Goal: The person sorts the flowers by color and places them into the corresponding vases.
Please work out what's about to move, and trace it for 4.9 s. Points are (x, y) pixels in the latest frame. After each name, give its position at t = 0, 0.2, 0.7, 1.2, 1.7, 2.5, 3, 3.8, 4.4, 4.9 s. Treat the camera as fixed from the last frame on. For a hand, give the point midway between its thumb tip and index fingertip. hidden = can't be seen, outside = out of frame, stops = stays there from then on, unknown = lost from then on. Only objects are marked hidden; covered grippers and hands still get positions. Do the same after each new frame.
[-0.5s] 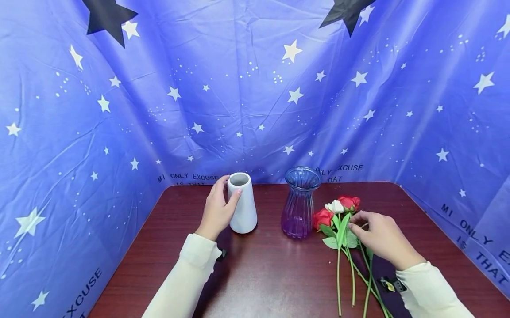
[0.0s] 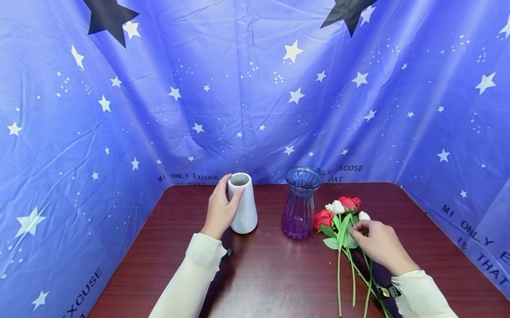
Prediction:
white tulip: (370, 259) (370, 259) (370, 256) (371, 256) (371, 256) (372, 253) (374, 244) (364, 229) (352, 215) (336, 196)
right hand: (358, 233) (367, 235) (378, 240) (378, 244) (377, 248) (381, 235) (379, 221) (370, 206) (360, 194) (349, 190)

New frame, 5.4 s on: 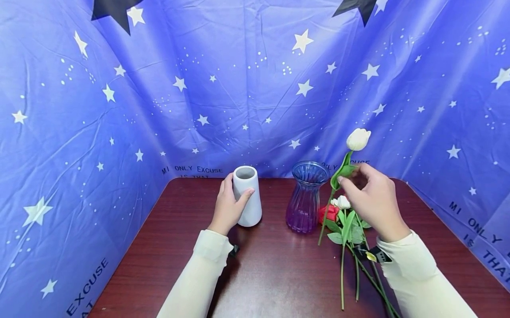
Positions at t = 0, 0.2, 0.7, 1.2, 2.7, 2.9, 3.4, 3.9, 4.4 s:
white tulip: (336, 183) (330, 179) (315, 172) (308, 165) (297, 136) (296, 131) (292, 124) (283, 128) (274, 134)
right hand: (349, 178) (344, 173) (329, 166) (320, 160) (306, 135) (306, 129) (301, 122) (292, 127) (284, 132)

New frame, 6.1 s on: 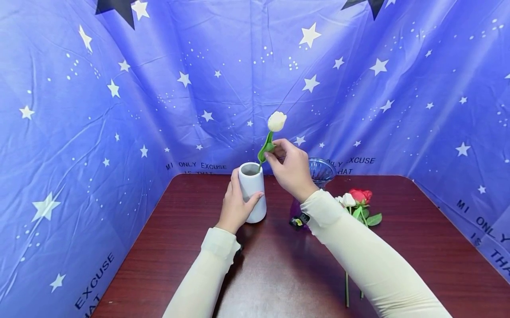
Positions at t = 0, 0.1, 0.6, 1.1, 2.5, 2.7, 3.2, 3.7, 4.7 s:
white tulip: (264, 152) (263, 153) (259, 156) (256, 160) (253, 165) (252, 165) (244, 164) stops
right hand: (273, 149) (272, 150) (267, 154) (264, 160) (260, 165) (260, 166) (261, 166) (261, 167) (268, 173)

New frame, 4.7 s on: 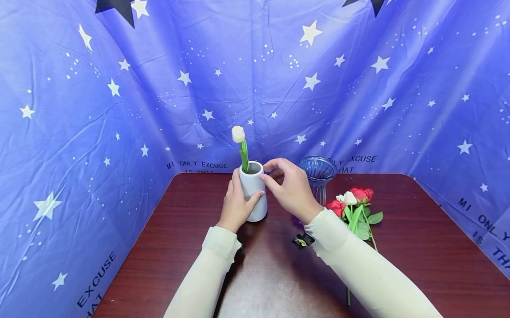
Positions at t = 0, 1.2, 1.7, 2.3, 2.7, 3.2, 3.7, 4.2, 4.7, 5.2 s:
right hand: (269, 172) (302, 191) (323, 188) (340, 186) (340, 187) (345, 191) (350, 193) (347, 197) (350, 202) (352, 208)

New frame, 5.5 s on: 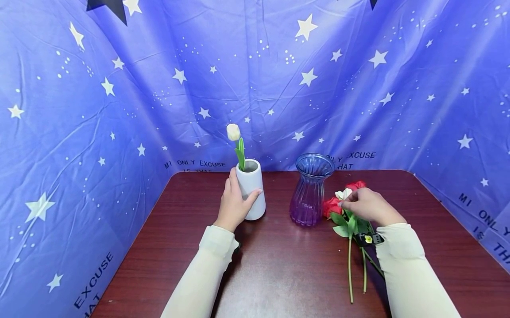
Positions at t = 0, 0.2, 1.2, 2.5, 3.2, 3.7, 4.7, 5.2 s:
right hand: (350, 208) (350, 209) (350, 214) (347, 216) (345, 220) (346, 219) (348, 215) (351, 211)

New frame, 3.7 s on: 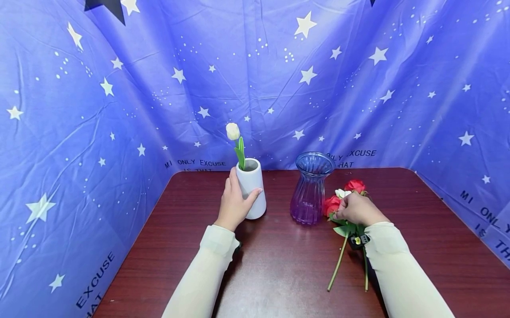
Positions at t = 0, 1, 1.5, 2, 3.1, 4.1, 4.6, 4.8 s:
white tulip: (347, 234) (347, 232) (349, 231) (350, 229) (353, 228) (353, 227) (356, 224) (357, 222)
right hand: (346, 217) (349, 213) (352, 210) (354, 205) (354, 205) (368, 206) (364, 197) (365, 194)

